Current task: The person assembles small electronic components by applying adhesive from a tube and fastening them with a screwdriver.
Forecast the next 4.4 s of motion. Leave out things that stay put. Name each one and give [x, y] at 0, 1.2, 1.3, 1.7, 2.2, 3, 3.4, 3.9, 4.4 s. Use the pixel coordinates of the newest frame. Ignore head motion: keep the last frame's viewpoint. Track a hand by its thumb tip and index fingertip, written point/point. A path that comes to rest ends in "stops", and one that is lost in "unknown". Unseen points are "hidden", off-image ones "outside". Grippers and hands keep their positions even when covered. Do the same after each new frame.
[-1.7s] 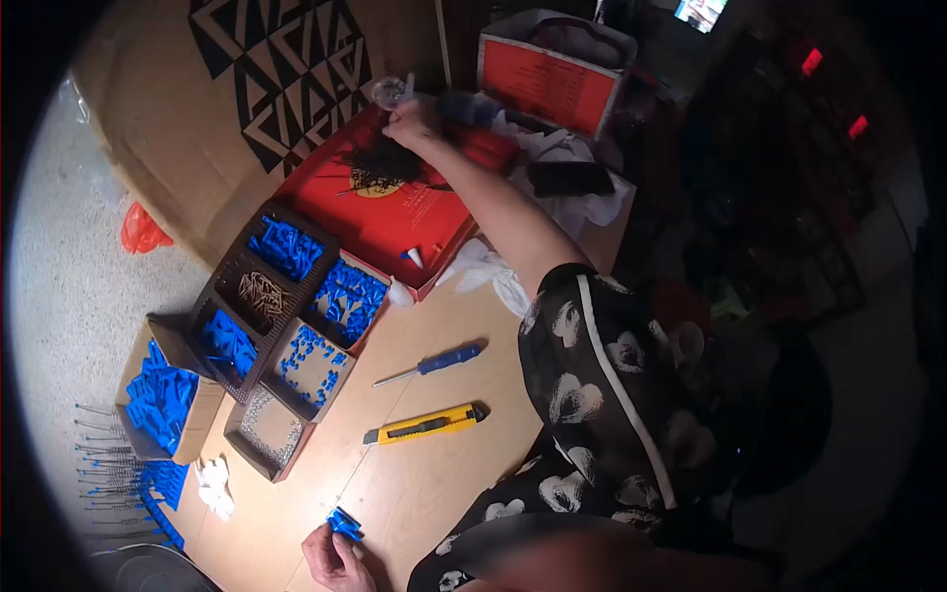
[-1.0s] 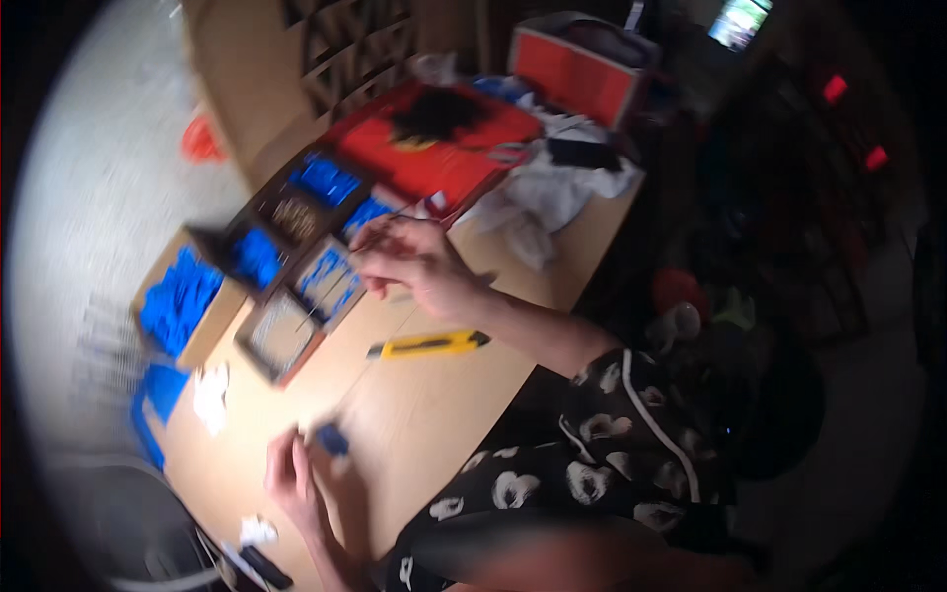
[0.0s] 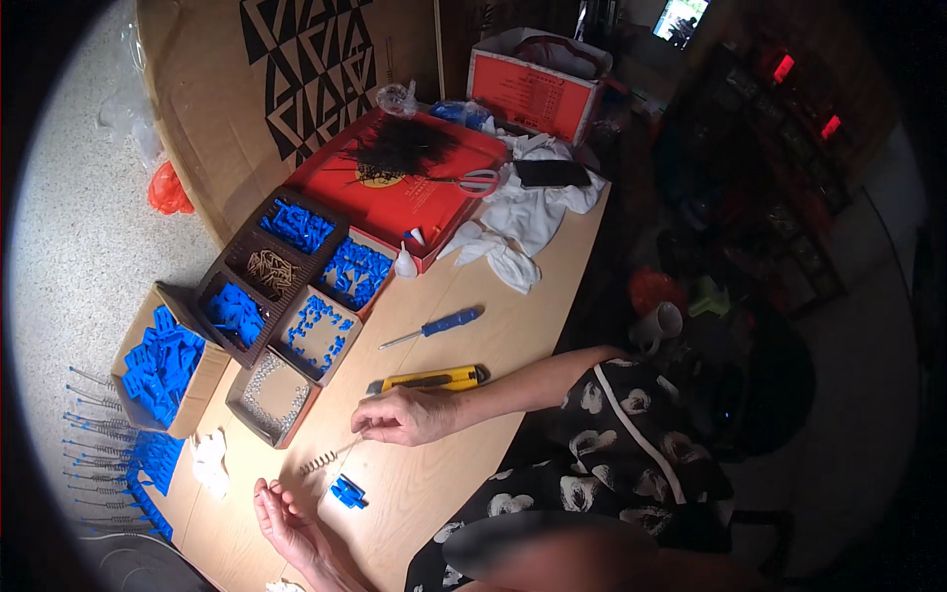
thin metal rod with coiled spring: [317, 463] [320, 490] [322, 488] [324, 480] [322, 473] [328, 468] [359, 485] [394, 480] [402, 483]
left hand: [261, 494]/[258, 479] [261, 497]/[257, 477] [260, 496]/[256, 479] [260, 492]/[258, 474] [262, 487]/[258, 471] [264, 478]/[259, 464] [272, 487]/[256, 470] [313, 460]/[303, 439] [314, 459]/[315, 448]
right hand: [370, 437]/[361, 426] [369, 423]/[365, 418] [369, 422]/[365, 416] [366, 419]/[362, 414] [361, 417]/[359, 411] [355, 413]/[355, 407] [351, 414]/[355, 422] [416, 468]/[403, 464] [422, 470]/[409, 467]

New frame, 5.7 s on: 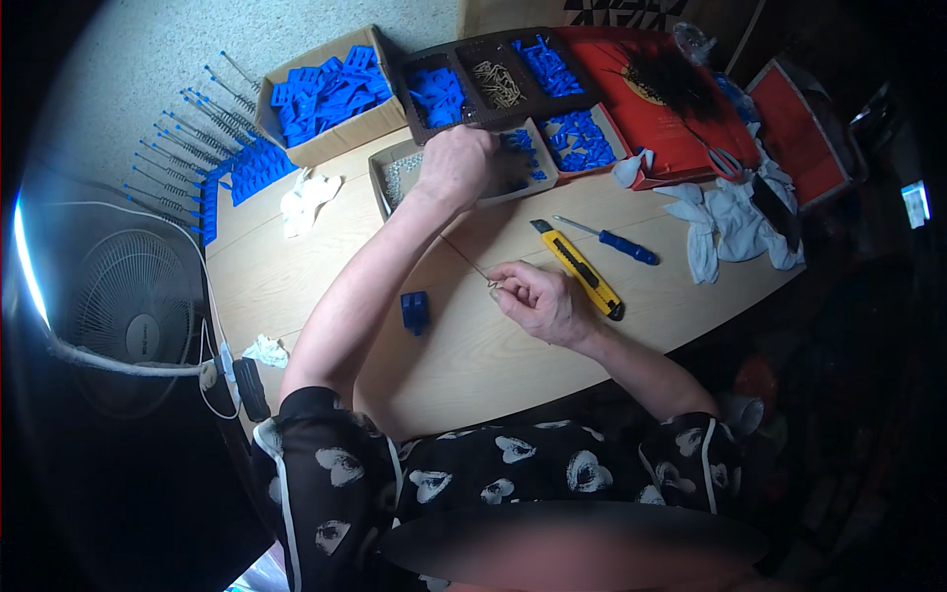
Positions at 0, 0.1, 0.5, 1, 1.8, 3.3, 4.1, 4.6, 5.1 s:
thin metal rod with coiled spring: [497, 289] [494, 289] [494, 289] [514, 274] [439, 316] stops
small white glue bottle: [627, 172] [627, 172] [627, 172] [627, 172] [633, 168] [463, 228] [479, 221] [475, 230] [447, 221]
tiny blue plastic cap: hidden hidden hidden [441, 149] [392, 244] [401, 248] [392, 241] [400, 244] [400, 248]
left hand: [484, 154]/[488, 155] [484, 150]/[488, 155] [493, 146]/[496, 152] [435, 167]/[436, 162] [383, 248]/[390, 243] [388, 254]/[399, 245] [383, 241]/[392, 240] [389, 247]/[397, 238] [388, 255]/[399, 244]
right hand: [497, 296]/[495, 280] [495, 298]/[493, 283] [494, 297]/[491, 281] [512, 279]/[509, 262] [629, 172]/[647, 162] [489, 220]/[473, 219] [504, 205]/[480, 211] [503, 209]/[480, 221] [469, 204]/[454, 221]

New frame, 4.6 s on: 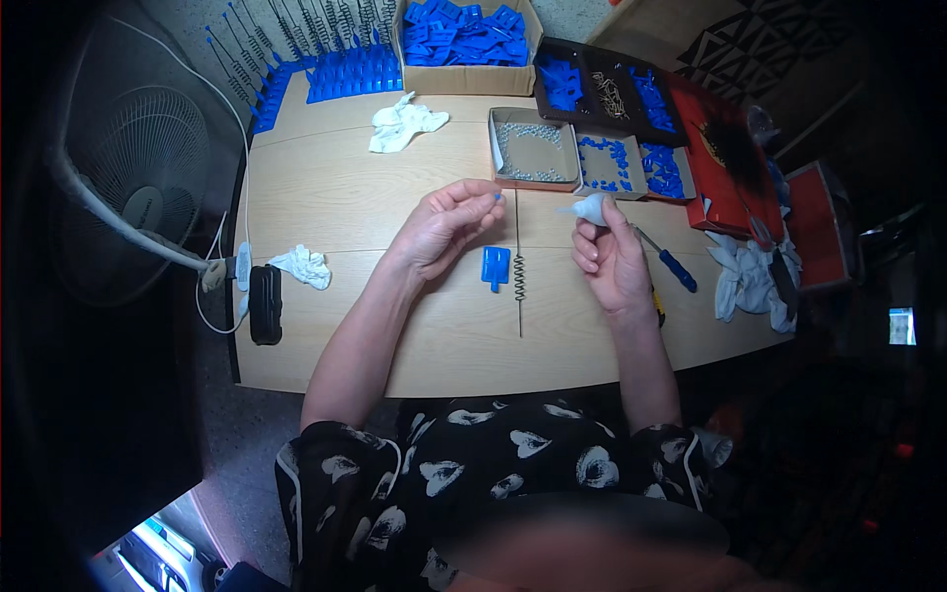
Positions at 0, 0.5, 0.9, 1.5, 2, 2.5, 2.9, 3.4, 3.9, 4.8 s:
small white glue bottle: [592, 209] [580, 190] [579, 191] [575, 193] [572, 194] [574, 195] [575, 197] [576, 195] [576, 195] [678, 194]
tiny blue plastic cap: [499, 198] [509, 200] [514, 209] [515, 211] [515, 209] [515, 210] [515, 210] stops
left hand: [488, 197]/[497, 191] [494, 202]/[508, 196] [499, 211]/[510, 201] [504, 210]/[510, 197] [504, 212]/[509, 199] [505, 211]/[510, 198] [505, 210]/[509, 198] [503, 208]/[508, 198] [503, 209]/[508, 199] [496, 210]/[502, 192]
right hand: [612, 200]/[588, 204] [596, 185]/[572, 195] [598, 190]/[577, 202] unknown

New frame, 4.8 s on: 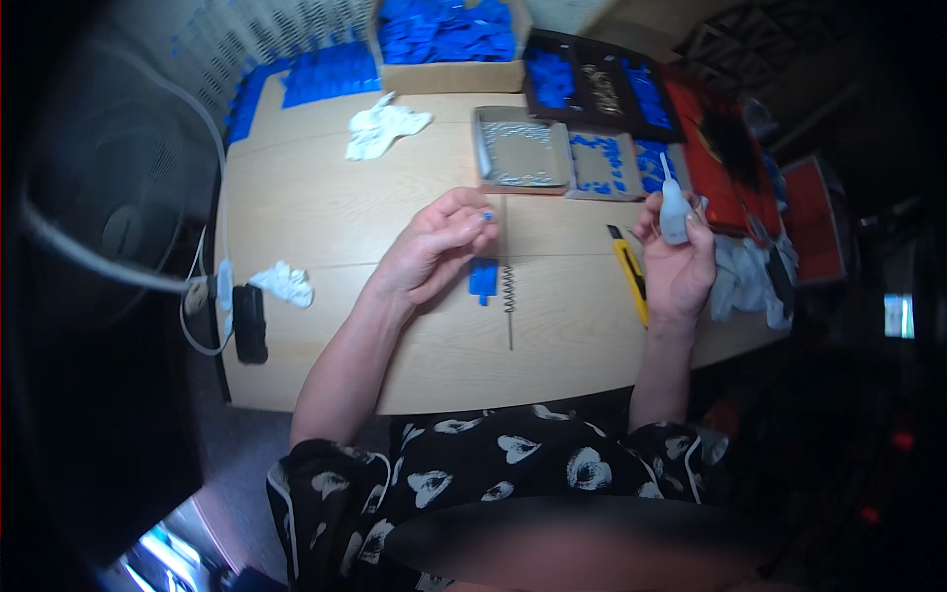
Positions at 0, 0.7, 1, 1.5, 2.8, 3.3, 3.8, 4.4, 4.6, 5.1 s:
thin metal rod with coiled spring: [507, 289] [507, 289] [507, 289] [508, 294] [617, 199] [623, 199] [633, 210] [639, 226] [629, 223] [628, 216]
tiny blue plastic cap: [488, 218] [471, 201] [466, 196] [475, 207] [488, 225] stops
left hand: [475, 221]/[482, 200] [455, 207]/[462, 187] [453, 201]/[459, 185] [459, 210]/[467, 192] [477, 226]/[481, 209] stops
right hand: [690, 221]/[676, 192] [683, 196]/[693, 187] [698, 203]/[717, 191] [522, 287]/[505, 269] [606, 199]/[597, 188] [612, 199]/[602, 188] [597, 213]/[601, 197] [580, 232]/[596, 203] [585, 229]/[590, 205] [575, 225]/[590, 196]

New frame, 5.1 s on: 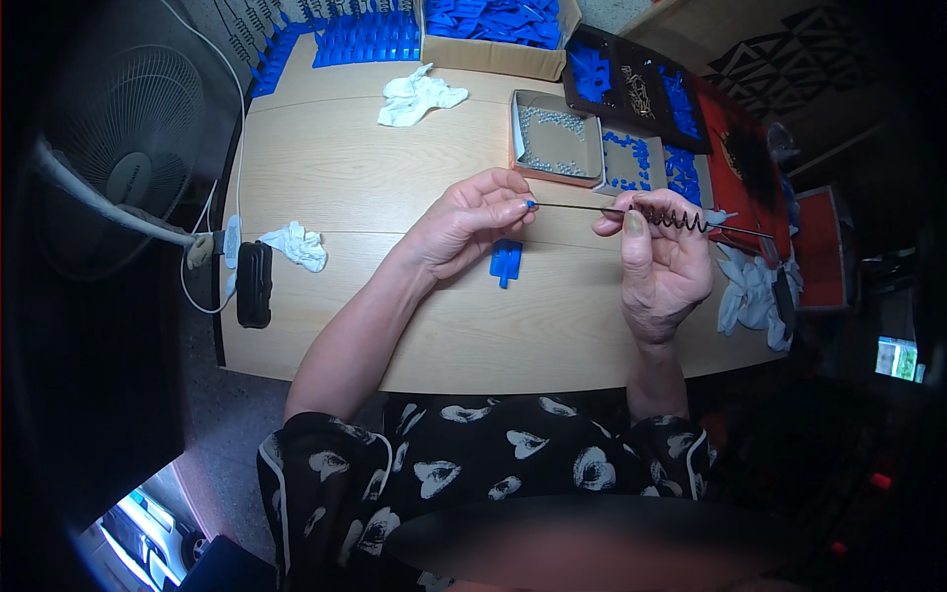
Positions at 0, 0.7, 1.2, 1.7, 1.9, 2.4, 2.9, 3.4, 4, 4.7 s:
thin metal rod with coiled spring: [670, 218] [637, 183] stops
tiny blue plastic cap: [530, 204] [586, 210] stops
left hand: [520, 203]/[524, 188] [474, 156]/[476, 151] [461, 144]/[461, 156] [471, 146]/[470, 160] [474, 154]/[471, 161] [479, 151]/[465, 179] [488, 156]/[470, 182] stops
right hand: [621, 218]/[639, 193] [613, 191]/[623, 191] [612, 189]/[621, 190] [615, 186]/[619, 181] [615, 186]/[619, 180] [613, 187]/[622, 188] [617, 186]/[619, 180] [611, 187]/[620, 188] stops

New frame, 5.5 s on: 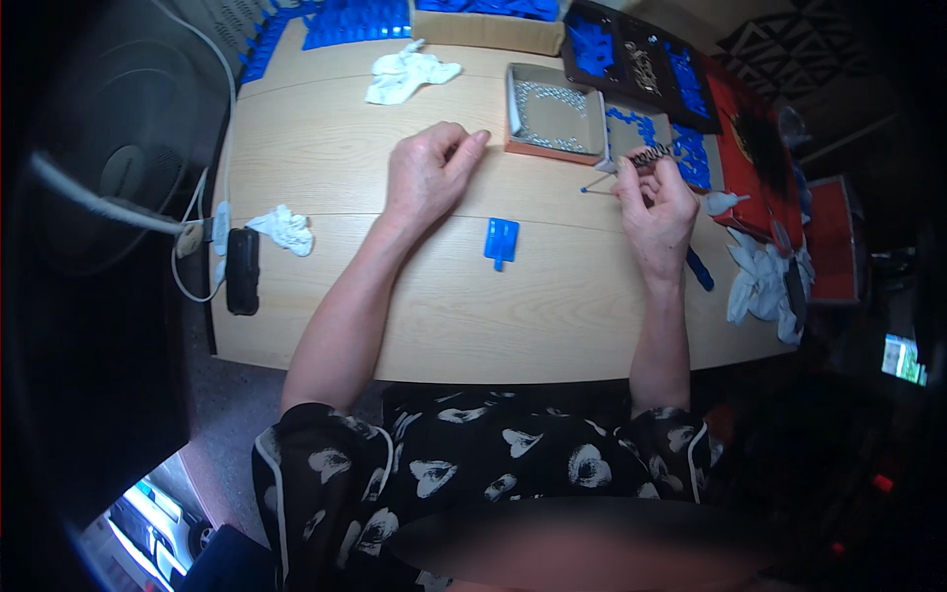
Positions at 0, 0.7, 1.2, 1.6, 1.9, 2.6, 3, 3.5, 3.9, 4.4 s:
thin metal rod with coiled spring: [650, 155] [583, 149] [526, 126] [526, 128] [525, 128] [521, 129] [520, 130] [518, 129] [520, 130] [529, 130]
tiny blue plastic cap: [583, 189] [525, 191] [482, 181] stops
larger crumpled white tissue: [408, 73] [411, 65] [421, 85] [430, 175] [448, 170] [443, 168] [456, 167] stops
left hand: [484, 138]/[468, 154] [429, 83]/[392, 44] [422, 91]/[415, 73] [436, 177]/[425, 161] [459, 176]/[447, 159] [450, 173]/[444, 160] [469, 172]/[460, 156] stops
right hand: [621, 163]/[627, 165] [554, 164]/[567, 157] [499, 146]/[520, 151] [497, 147]/[519, 149] [498, 149]/[520, 151] [495, 151]/[516, 147] [495, 151]/[516, 148] [494, 150]/[514, 148] [494, 149]/[517, 151] [505, 149]/[517, 147]

